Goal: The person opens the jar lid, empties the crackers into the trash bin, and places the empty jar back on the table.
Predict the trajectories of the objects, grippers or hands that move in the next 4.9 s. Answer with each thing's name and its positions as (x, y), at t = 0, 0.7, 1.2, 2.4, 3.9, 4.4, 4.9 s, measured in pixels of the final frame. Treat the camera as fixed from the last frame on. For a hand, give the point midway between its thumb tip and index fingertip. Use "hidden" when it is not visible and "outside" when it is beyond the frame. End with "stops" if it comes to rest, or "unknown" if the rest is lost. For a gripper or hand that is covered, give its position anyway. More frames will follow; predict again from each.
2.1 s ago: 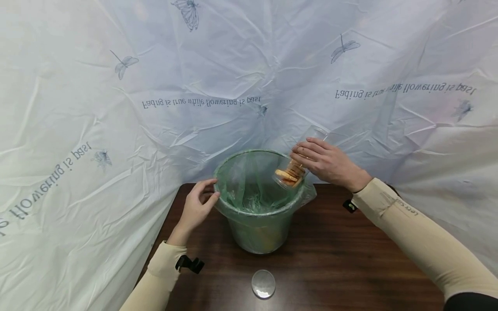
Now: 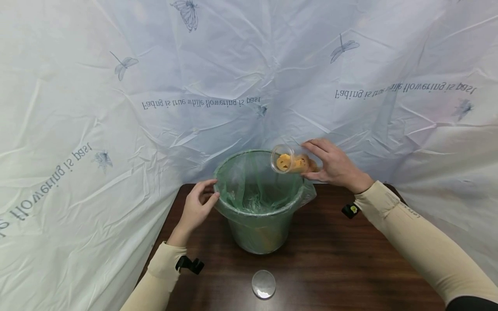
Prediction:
clear plastic jar: (299, 160) (299, 159) (299, 160) (299, 159) (302, 151) stops
bunch of round crackers: (295, 163) (295, 162) (295, 162) (295, 161) (284, 176) stops
right hand: (305, 162) (305, 161) (306, 159) (306, 157) (302, 152) stops

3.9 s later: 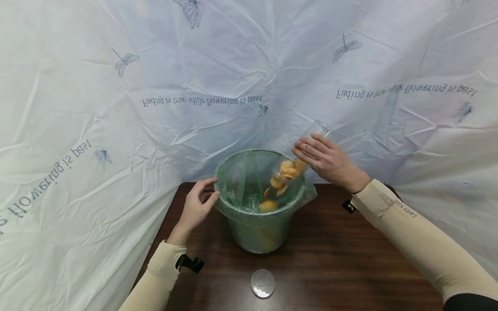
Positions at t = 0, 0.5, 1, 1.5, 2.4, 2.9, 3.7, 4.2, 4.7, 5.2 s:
right hand: (303, 151) (307, 150) (307, 150) (303, 151) (299, 154) (302, 152) (307, 152) (310, 154) (315, 154) (319, 154)

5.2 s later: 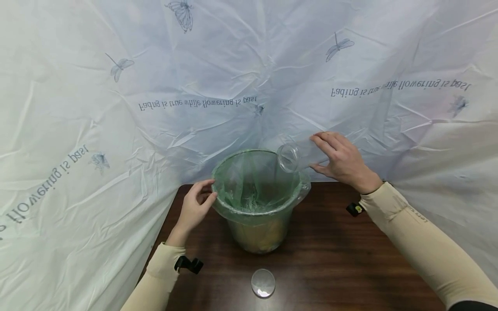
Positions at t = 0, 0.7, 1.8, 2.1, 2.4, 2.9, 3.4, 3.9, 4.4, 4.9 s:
clear plastic jar: (306, 154) (311, 152) (319, 148) (322, 149) (325, 149) (330, 150) (334, 152) (338, 152) (343, 152) (345, 153)
right hand: (314, 152) (320, 152) (327, 150) (331, 151) (334, 151) (337, 153) (340, 156) (343, 157) (347, 156) (349, 161)

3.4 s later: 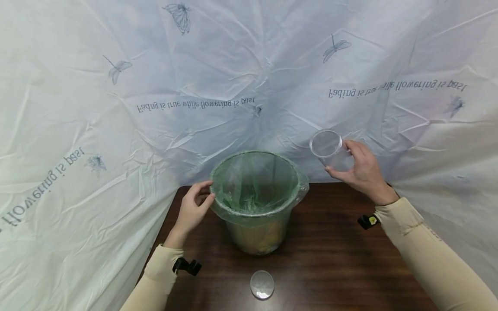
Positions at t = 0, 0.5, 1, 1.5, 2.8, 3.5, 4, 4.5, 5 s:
clear plastic jar: (332, 153) (336, 153) (341, 153) (343, 154) (351, 159) (354, 162) (354, 164) (356, 168) (356, 172)
right hand: (338, 157) (341, 158) (345, 157) (347, 162) (355, 165) (358, 170) (359, 171) (360, 173) (360, 177)

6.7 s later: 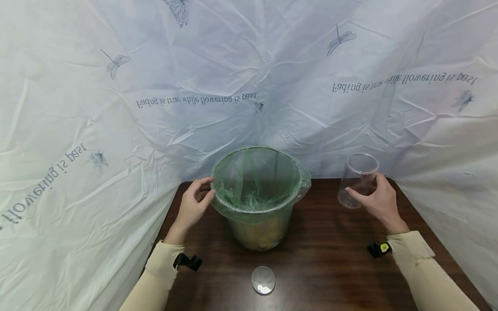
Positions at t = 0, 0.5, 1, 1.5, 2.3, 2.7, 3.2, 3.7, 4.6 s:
clear plastic jar: (357, 181) (359, 183) (359, 186) (359, 189) (359, 194) (359, 196) (358, 199) (358, 202) (357, 204)
right hand: (361, 188) (363, 189) (364, 192) (363, 194) (363, 198) (363, 201) (363, 203) (362, 205) (362, 208)

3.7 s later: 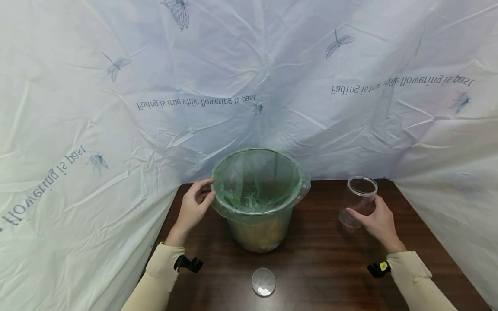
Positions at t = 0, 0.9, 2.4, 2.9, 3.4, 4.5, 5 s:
clear plastic jar: (357, 203) (357, 205) (356, 212) (356, 213) (356, 215) stops
right hand: (361, 206) (361, 209) (360, 216) (360, 217) (360, 219) stops

